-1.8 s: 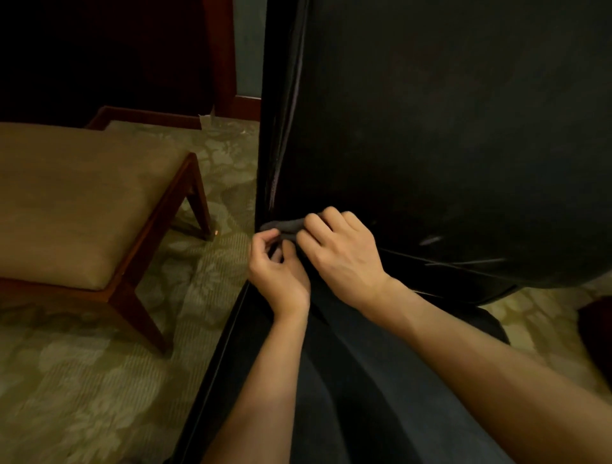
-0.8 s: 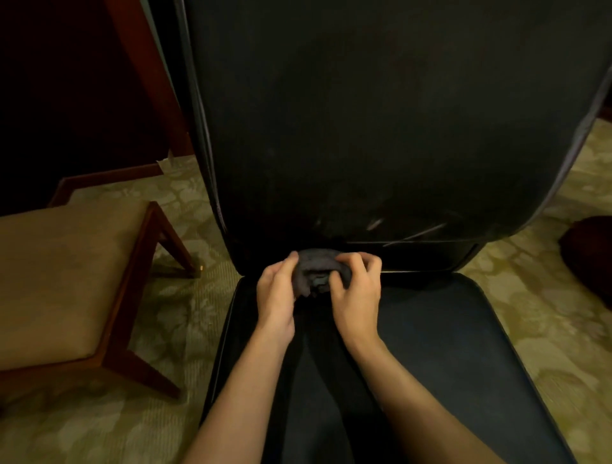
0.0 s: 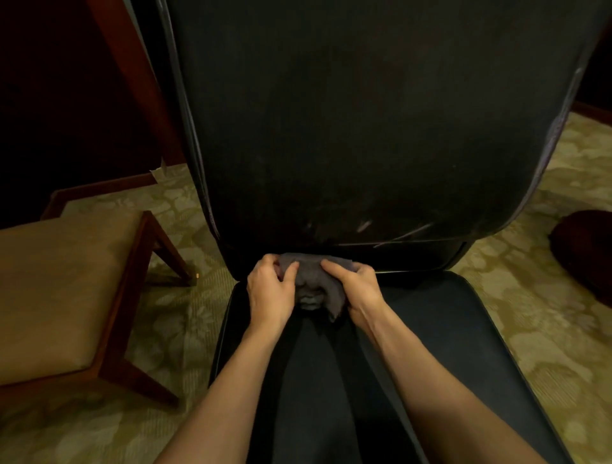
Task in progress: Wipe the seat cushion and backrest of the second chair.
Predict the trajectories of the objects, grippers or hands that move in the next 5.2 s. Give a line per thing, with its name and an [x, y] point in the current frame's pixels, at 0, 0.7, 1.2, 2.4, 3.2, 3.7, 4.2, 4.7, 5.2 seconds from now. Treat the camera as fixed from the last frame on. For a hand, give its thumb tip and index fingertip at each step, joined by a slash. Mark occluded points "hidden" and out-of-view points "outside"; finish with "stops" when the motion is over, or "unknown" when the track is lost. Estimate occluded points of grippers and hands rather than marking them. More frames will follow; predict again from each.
dark gray cleaning cloth: [315, 279] [320, 256] [320, 247] [355, 217] [398, 256] [422, 234] [489, 248] [513, 250] [338, 244]
left hand: [292, 260]/[283, 261] [297, 258]/[295, 249] [300, 255]/[290, 248] [332, 221]/[328, 216] [375, 248]/[379, 238] [407, 222]/[411, 211] [499, 226]/[503, 223] [524, 231]/[528, 222] [319, 238]/[322, 236]
right hand: [323, 265]/[325, 265] [342, 257]/[342, 253] [332, 249]/[341, 244] [375, 222]/[380, 220] [406, 262]/[413, 260] [428, 243]/[433, 242] [472, 253]/[479, 253] [503, 260]/[511, 261] [349, 252]/[353, 245]

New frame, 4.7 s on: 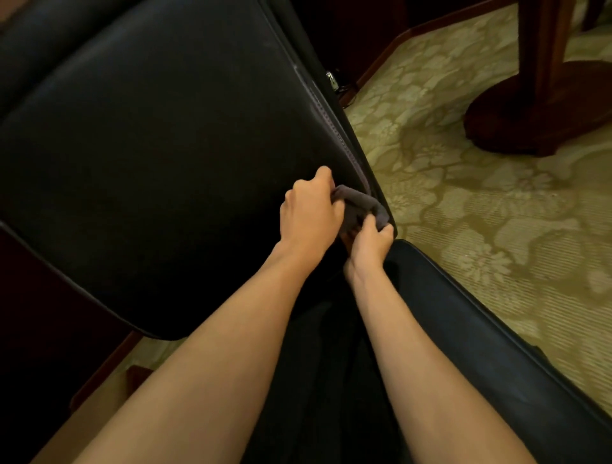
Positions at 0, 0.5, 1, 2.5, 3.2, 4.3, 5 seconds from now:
dark gray cleaning cloth: [359, 207] [248, 294] [127, 328] outside [29, 414] outside outside
left hand: [342, 193]/[336, 187] [220, 306]/[215, 304] [99, 357]/[85, 355] [5, 327]/[19, 334] [18, 397]/outside outside outside
right hand: [369, 214]/[374, 211] [268, 291]/[275, 281] [148, 296]/[150, 296] outside [9, 393]/[10, 380] outside outside

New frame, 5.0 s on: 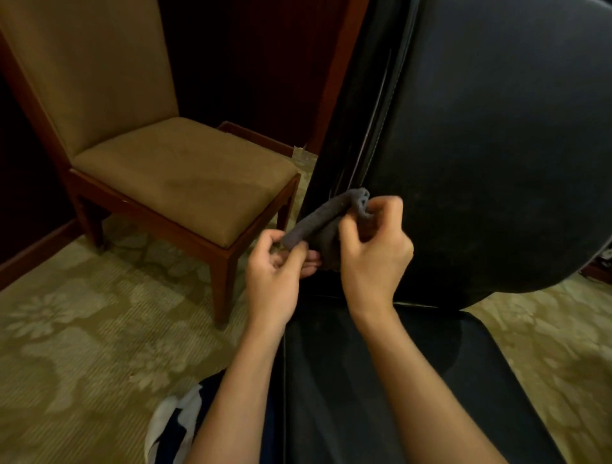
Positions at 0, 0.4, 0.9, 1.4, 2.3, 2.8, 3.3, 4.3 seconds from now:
dark gray cleaning cloth: [326, 224] [305, 271] [301, 271] [334, 257] [368, 165] [384, 90] [368, 97] [371, 110]
left hand: [300, 244]/[298, 241] [285, 281]/[279, 277] [291, 285]/[290, 276] [311, 272]/[307, 265] [341, 122]/[335, 124] [360, 65]/[340, 82] [339, 50]/[317, 68] [341, 77]/[326, 80]
right hand: [350, 215]/[364, 210] [328, 270]/[334, 273] [315, 274]/[324, 269] [352, 266]/[362, 262] [410, 158]/[413, 163] [431, 51]/[438, 64] [418, 55]/[426, 70] [415, 69]/[422, 79]

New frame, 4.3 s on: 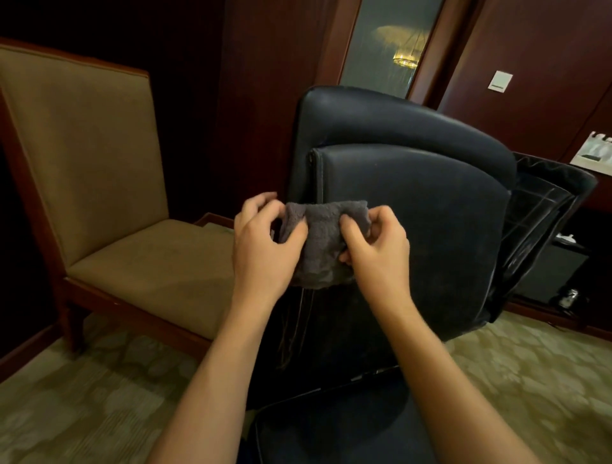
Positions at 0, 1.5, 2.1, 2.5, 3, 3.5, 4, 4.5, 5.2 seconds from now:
dark gray cleaning cloth: [323, 240] [284, 339] [283, 358] [312, 283] [309, 330] [301, 353] [306, 329] [280, 361] [276, 390]
left hand: [302, 219]/[292, 223] [269, 326]/[266, 341] [265, 346]/[269, 358] [289, 267]/[289, 285] [292, 312]/[284, 321] [283, 347]/[279, 354] [285, 323]/[284, 329] [261, 350]/[265, 357] [255, 379]/[260, 372]
right hand: [346, 217]/[351, 223] [289, 338]/[303, 344] [292, 362]/[305, 367] [328, 264]/[335, 275] [328, 319]/[332, 328] [316, 346]/[323, 357] [320, 314]/[328, 323] [291, 368]/[296, 378] [289, 397]/[289, 404]

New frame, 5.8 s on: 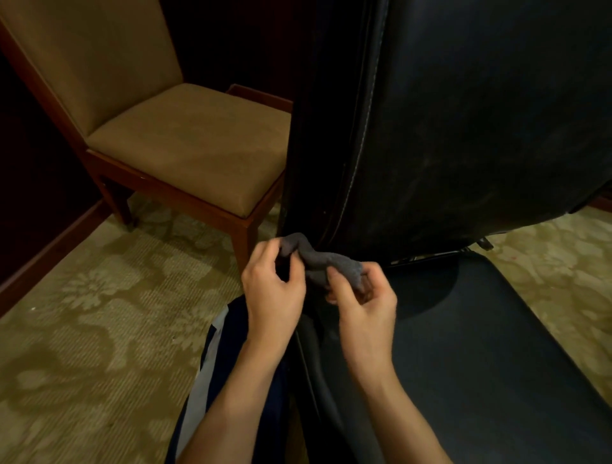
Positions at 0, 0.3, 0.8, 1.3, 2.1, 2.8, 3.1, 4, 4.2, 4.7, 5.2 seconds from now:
dark gray cleaning cloth: [320, 263] [319, 261] [321, 262] [338, 210] [346, 185] [356, 118] [347, 184] outside outside outside hidden
left hand: [293, 253]/[295, 251] [299, 247]/[300, 244] [296, 253]/[300, 247] [321, 226]/[315, 226] [324, 207]/[322, 213] [333, 148]/[331, 166] [327, 198]/[330, 201] outside outside outside unknown
right hand: [334, 270]/[335, 269] [335, 266]/[335, 271] [339, 263]/[339, 262] [357, 209]/[361, 210] [367, 175]/[370, 180] [388, 90]/[394, 103] [367, 175]/[367, 180] outside outside outside unknown

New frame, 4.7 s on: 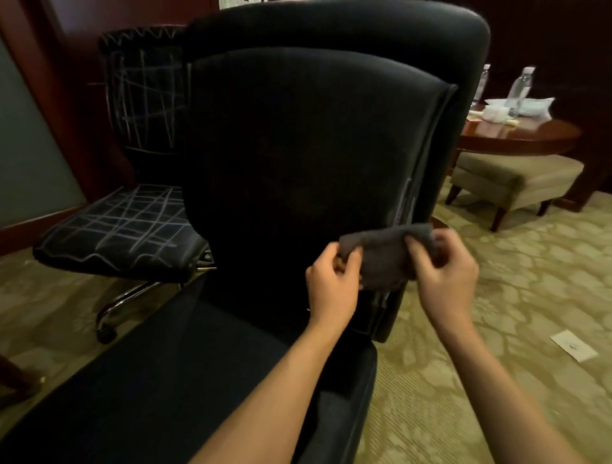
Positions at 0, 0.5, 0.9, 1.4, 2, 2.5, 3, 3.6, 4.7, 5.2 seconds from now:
dark gray cleaning cloth: [385, 255] [418, 198] [421, 267] [475, 190] [503, 158] [434, 277] [432, 271] [442, 212] [420, 294] [395, 355]
left hand: [355, 249]/[357, 259] [400, 194]/[390, 210] [390, 270]/[389, 285] [441, 188]/[437, 201] [480, 138]/[470, 162] [411, 259]/[405, 269] [403, 265]/[403, 276] [417, 201]/[415, 216] [388, 275]/[391, 286] [366, 343]/[373, 339]
right hand: [409, 241]/[416, 246] [437, 165]/[438, 162] [432, 240]/[446, 242] [498, 159]/[500, 166] [533, 133]/[531, 129] [450, 255]/[448, 257] [449, 242]/[455, 244] [468, 191]/[470, 193] [444, 299]/[444, 303] [408, 363]/[410, 364]

